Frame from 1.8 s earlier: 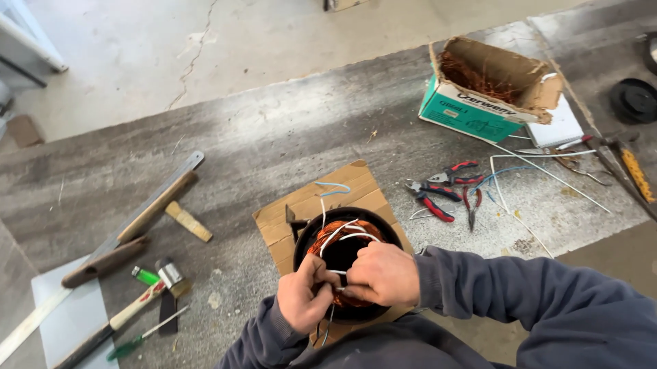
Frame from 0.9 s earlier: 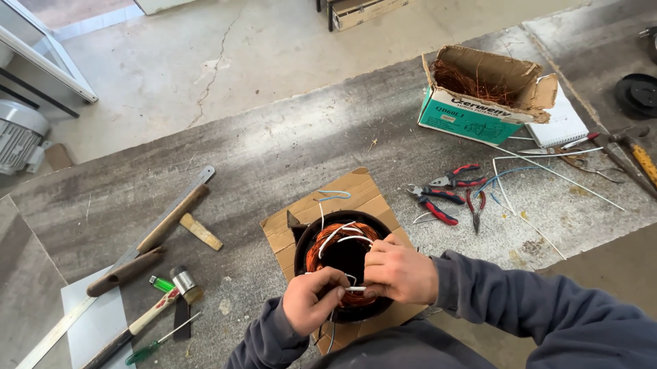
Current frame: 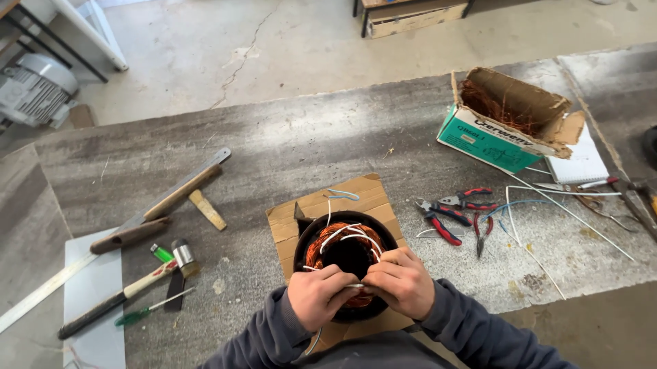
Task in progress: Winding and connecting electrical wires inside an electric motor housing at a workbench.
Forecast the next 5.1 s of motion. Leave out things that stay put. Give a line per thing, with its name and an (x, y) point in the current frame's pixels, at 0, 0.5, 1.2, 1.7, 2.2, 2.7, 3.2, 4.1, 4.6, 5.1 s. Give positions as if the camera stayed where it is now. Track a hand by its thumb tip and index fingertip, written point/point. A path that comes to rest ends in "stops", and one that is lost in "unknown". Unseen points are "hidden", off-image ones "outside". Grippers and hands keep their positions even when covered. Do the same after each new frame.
white sleeved wire: (355, 286) (365, 283) (365, 281) (361, 283) (363, 283) (353, 292) (349, 292) (326, 291) (321, 293) (319, 288)
left hand: (354, 291)/(353, 283) (355, 292)/(358, 286) (351, 293)/(356, 279) (347, 290)/(348, 279) (352, 291)/(356, 279) (341, 298)/(341, 291) (334, 301)/(340, 291) (310, 293)/(314, 282) (302, 294)/(311, 288) (288, 292)/(297, 286)
right hand: (366, 291)/(366, 280) (373, 287)/(369, 279) (372, 281)/(371, 276) (372, 282)/(370, 275) (372, 279)/(367, 275) (363, 293)/(362, 287) (361, 294)/(361, 288) (352, 297)/(340, 291) (334, 296)/(333, 290) (335, 296)/(334, 281)

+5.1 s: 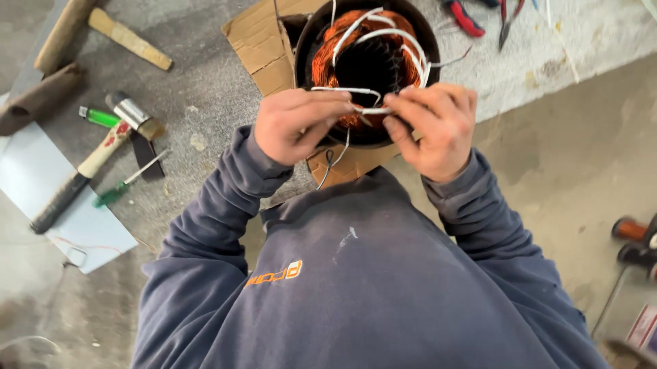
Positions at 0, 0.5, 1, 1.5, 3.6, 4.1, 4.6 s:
white sleeved wire: (374, 111) (347, 86) (349, 89) (347, 91) (329, 96) (328, 96) (393, 108)
left hand: (332, 122)/(347, 110) (318, 71)/(332, 65) (309, 72)/(331, 73) (305, 65)/(335, 73) (397, 124)/(413, 90) (405, 130)/(417, 84) (389, 148)/(395, 86)
right hand: (389, 119)/(393, 99) (360, 99)/(357, 88) (367, 101)/(359, 86) (362, 105)/(363, 95) (390, 45)/(411, 40) unknown

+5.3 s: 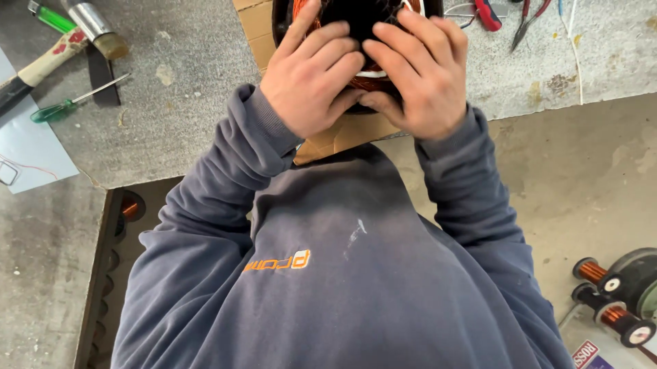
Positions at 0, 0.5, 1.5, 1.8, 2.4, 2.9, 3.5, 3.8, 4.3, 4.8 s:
motor housing with copper windings: (357, 31) (361, 27) (382, 49) (383, 47) (377, 48) (375, 46) (386, 48) (378, 46) (374, 51) (380, 59)
white sleeved wire: (372, 74) (370, 85) (341, 97) (343, 94) (355, 105) (354, 108) (370, 85) (381, 86) (378, 81) (375, 77)
left hand: (357, 88)/(360, 57) (347, 88)/(355, 62) (321, 77)/(318, 60) (321, 85)/(315, 65) (335, 98)/(346, 86) (326, 95)/(338, 85) (366, 101)/(367, 88) (362, 95)/(372, 92) (353, 93)/(371, 88) (365, 92)/(371, 83)
right hand: (364, 89)/(381, 38) (355, 93)/(373, 66) (372, 114)/(363, 112) (371, 113)/(370, 102) (366, 112)/(367, 95) (363, 120)/(369, 113) (378, 97)/(389, 90) (388, 96)/(395, 81) (398, 93)/(399, 79) (403, 94)/(411, 82)

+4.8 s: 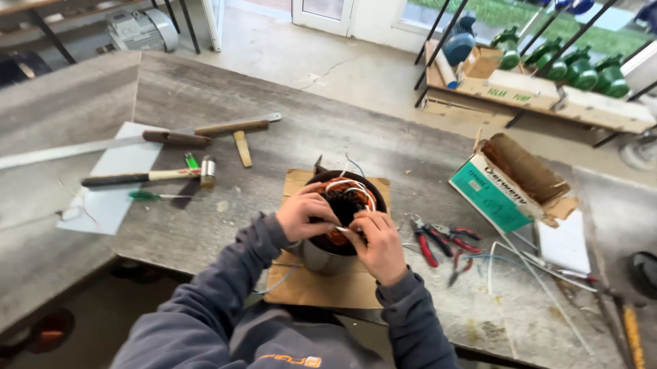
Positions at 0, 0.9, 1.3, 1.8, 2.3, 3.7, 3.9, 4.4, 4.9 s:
motor housing with copper windings: (344, 215) (343, 218) (270, 165) stops
blue lead wire: (271, 287) (271, 287) (271, 287) (271, 287) hidden (238, 279) (231, 255) (248, 255) (261, 251)
white sleeved wire: (342, 229) (260, 167) stops
left hand: (332, 228)/(336, 223) (308, 204)/(320, 191) (273, 198)/(276, 178) (259, 244)/(264, 220) (263, 237)/(266, 207) (239, 242)/(251, 226) (228, 232)/(243, 214) (239, 236)/(250, 221) (249, 243)/(261, 233)
right hand: (350, 231)/(355, 225) (361, 257)/(387, 240) (324, 289)/(333, 272) (266, 286)/(267, 281) (242, 335)/(243, 327) (240, 294)/(246, 286) (227, 279)/(234, 273) (220, 287)/(226, 290) (245, 252)/(252, 250)

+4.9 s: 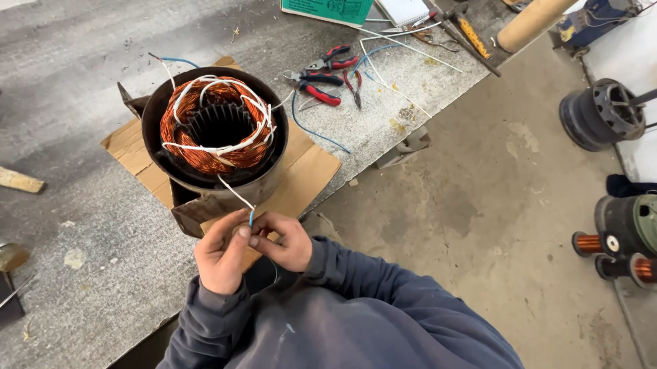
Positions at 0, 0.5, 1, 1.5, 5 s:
blue lead wire: (251, 228) (247, 227) (252, 243) (251, 251) (281, 240)
left hand: (245, 230)/(243, 213) (235, 214)/(243, 208) (191, 210)/(200, 204) (180, 203)/(197, 203) (239, 214)/(257, 227)
right hand: (251, 241)/(253, 233) (264, 238)/(252, 245) (318, 271)/(312, 288) (324, 299)/(319, 299) (329, 226)/(304, 177)

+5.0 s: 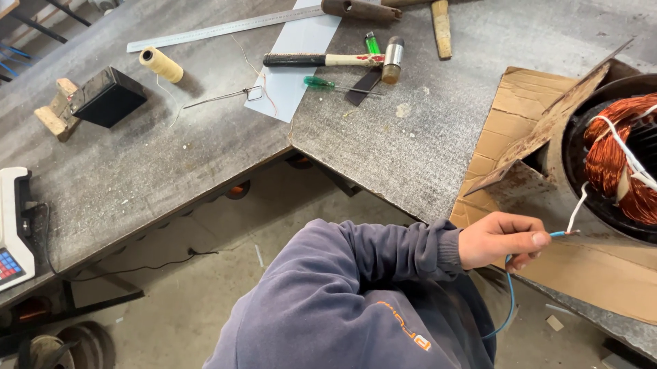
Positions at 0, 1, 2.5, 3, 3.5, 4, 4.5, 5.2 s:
blue lead wire: (510, 282) (510, 256) (495, 242) (492, 267) (486, 274) (488, 280) (487, 272) (535, 289)
left hand: (539, 236)/(529, 258) (494, 307)/(499, 289) (447, 246)/(458, 251) (426, 294)/(447, 282) (400, 271)/(403, 266) (410, 293)/(418, 285) (407, 269)/(410, 266) (446, 310)/(454, 307)
right hand: (612, 357)/outside (490, 278)/(514, 259) (581, 260)/(535, 257) (592, 257)/(541, 261) (608, 260)/(558, 266) (596, 259)/(546, 263) (582, 257)/(539, 265) (527, 289)/(519, 279)

